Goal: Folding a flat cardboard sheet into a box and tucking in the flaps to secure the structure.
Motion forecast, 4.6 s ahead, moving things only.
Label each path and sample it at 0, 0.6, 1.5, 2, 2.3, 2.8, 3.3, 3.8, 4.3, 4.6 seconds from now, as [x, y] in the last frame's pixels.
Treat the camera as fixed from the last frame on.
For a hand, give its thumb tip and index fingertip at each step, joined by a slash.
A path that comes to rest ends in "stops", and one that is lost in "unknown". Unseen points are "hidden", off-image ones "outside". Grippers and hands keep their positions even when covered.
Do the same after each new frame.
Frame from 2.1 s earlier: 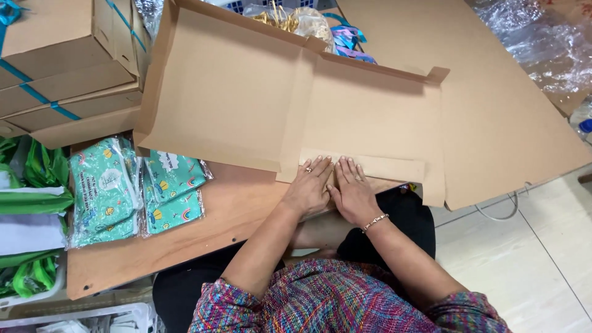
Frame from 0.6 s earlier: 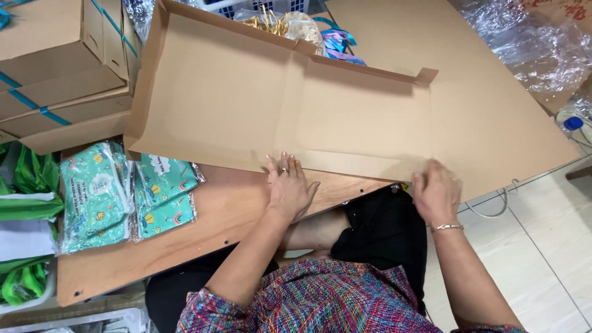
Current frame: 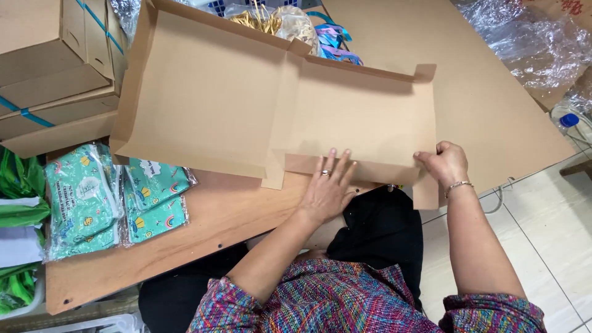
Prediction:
brown cardboard box blank: [282, 109] [278, 114] [281, 121] [300, 133] [303, 137] [292, 130] [307, 87] [268, 94] [267, 108] [266, 111]
left hand: [355, 193]/[353, 162] [364, 203]/[362, 172] [308, 187]/[294, 184] [308, 184]/[311, 191] [304, 184]/[308, 193] [307, 192]/[309, 194] [292, 157]/[294, 163] [240, 145]/[218, 119] [277, 246]/[280, 231] [276, 240]/[272, 238]
right hand: [417, 160]/[432, 163] [412, 160]/[420, 154] [412, 161]/[445, 149] [448, 188]/[447, 175] [445, 199]/[449, 172] [428, 212]/[430, 188] [408, 219]/[411, 205] [302, 229]/[302, 234] [291, 256]/[293, 256] [311, 260]/[304, 242]

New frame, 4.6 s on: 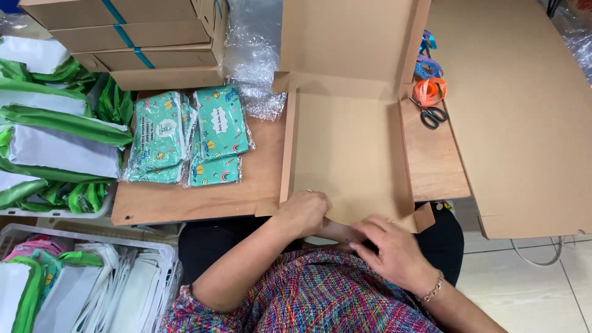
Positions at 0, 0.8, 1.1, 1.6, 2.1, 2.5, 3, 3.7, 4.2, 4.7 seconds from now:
brown cardboard box blank: [347, 94] [347, 94] [347, 94] [345, 95] [345, 90] [346, 87] [345, 88] [344, 84] stops
left hand: [321, 219]/[317, 217] [319, 212]/[318, 208] [330, 213]/[331, 210] [326, 199]/[322, 200] [301, 196]/[298, 196] [296, 187]/[292, 193] [293, 183]/[288, 187] [295, 177]/[290, 167] [342, 224]/[344, 189] [336, 228]/[340, 186]
right hand: [355, 246]/[352, 227] [366, 222]/[363, 212] [364, 222]/[359, 212] [373, 207]/[377, 210] [371, 201]/[382, 202] [381, 204]/[389, 203] [411, 207]/[416, 205] [396, 190]/[414, 189] [398, 189]/[415, 187] [326, 231]/[338, 189]

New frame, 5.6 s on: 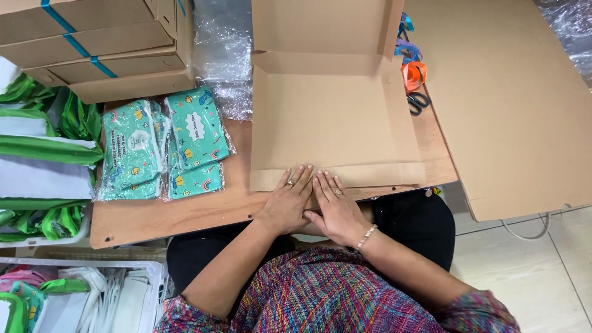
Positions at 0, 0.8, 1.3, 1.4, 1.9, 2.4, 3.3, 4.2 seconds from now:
brown cardboard box blank: [326, 76] [323, 79] [327, 77] [327, 76] [333, 80] [331, 82] [337, 80] [332, 90]
left hand: [313, 214]/[314, 176] [298, 195]/[288, 174] [302, 178]/[296, 164] [305, 180]/[302, 164] [317, 177]/[312, 171] [297, 176]/[295, 176] [299, 194]/[295, 192] [293, 204]/[291, 206]
right hand: [305, 214]/[314, 179] [333, 203]/[343, 176] [313, 173]/[311, 165] [310, 173]/[309, 166] [367, 163]/[364, 158] [412, 170]/[412, 160] [373, 184]/[371, 175] [409, 184]/[403, 176]

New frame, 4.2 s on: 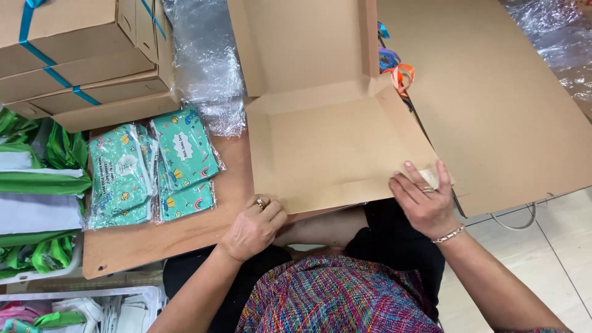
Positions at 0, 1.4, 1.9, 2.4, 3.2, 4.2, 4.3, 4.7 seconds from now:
brown cardboard box blank: [314, 100] [315, 95] [313, 69] [316, 126] [312, 141] [328, 133] [332, 138] [330, 138]
left hand: [284, 214]/[282, 216] [272, 170]/[263, 167] [283, 191]/[274, 178] [297, 194]/[289, 187] [238, 170]/[205, 162] [283, 179]/[226, 169] [291, 185]/[256, 162] [315, 203]/[312, 191]
right hand: [396, 186]/[390, 179] [402, 163]/[407, 151] [432, 132]/[429, 118] [432, 91]/[429, 75] [359, 217]/[348, 206] [348, 208]/[343, 191] [348, 205]/[343, 192] [333, 212]/[328, 194]

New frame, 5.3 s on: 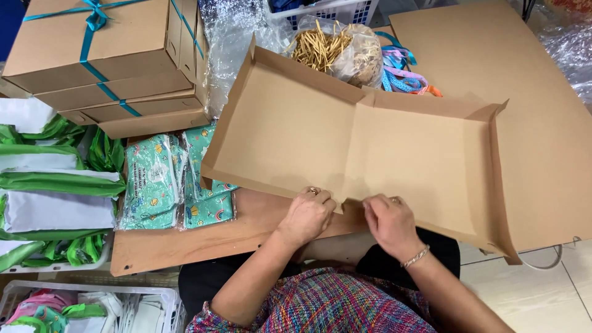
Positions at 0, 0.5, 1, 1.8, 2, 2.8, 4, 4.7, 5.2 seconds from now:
brown cardboard box blank: [353, 148] [365, 142] [359, 138] [351, 109] [352, 112] [300, 110] [285, 103] [288, 99] [289, 96]
left hand: [334, 209]/[329, 211] [337, 201]/[335, 203] [336, 195]/[335, 198] [328, 179]/[326, 179] [326, 179]/[323, 180] [317, 202]/[314, 190] [313, 174]/[311, 166] [318, 165]/[317, 162] [322, 166]/[316, 173]
right hand: [365, 207]/[363, 205] [361, 195]/[355, 190] [400, 185]/[410, 189] [337, 126]/[336, 121] [318, 159]/[306, 145] [315, 187]/[309, 160] [328, 189]/[327, 187] [343, 180]/[341, 180] [347, 166]/[351, 173]

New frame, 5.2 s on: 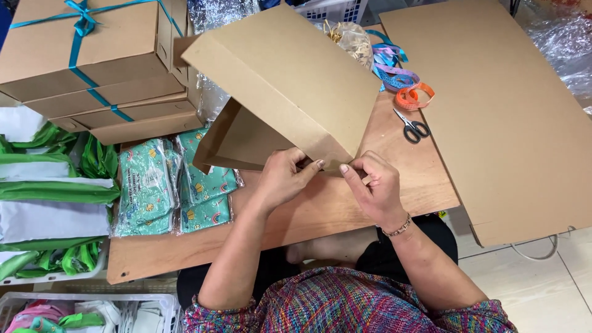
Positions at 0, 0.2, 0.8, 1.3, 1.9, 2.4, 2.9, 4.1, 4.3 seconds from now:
left hand: [317, 166]/[312, 173] [320, 172]/[314, 174] [318, 165]/[317, 170] [311, 165]/[310, 155] [295, 145]/[286, 131] [300, 153]/[283, 133] [304, 150]/[290, 132] [308, 162]/[308, 165] [299, 137]/[296, 152]
right hand: [342, 165]/[346, 172] [339, 162]/[344, 172] [333, 153]/[335, 126] [325, 153]/[321, 135] [308, 178]/[304, 172] [302, 176]/[320, 183] [312, 160]/[327, 177] [300, 182]/[315, 147] [325, 170]/[319, 144]

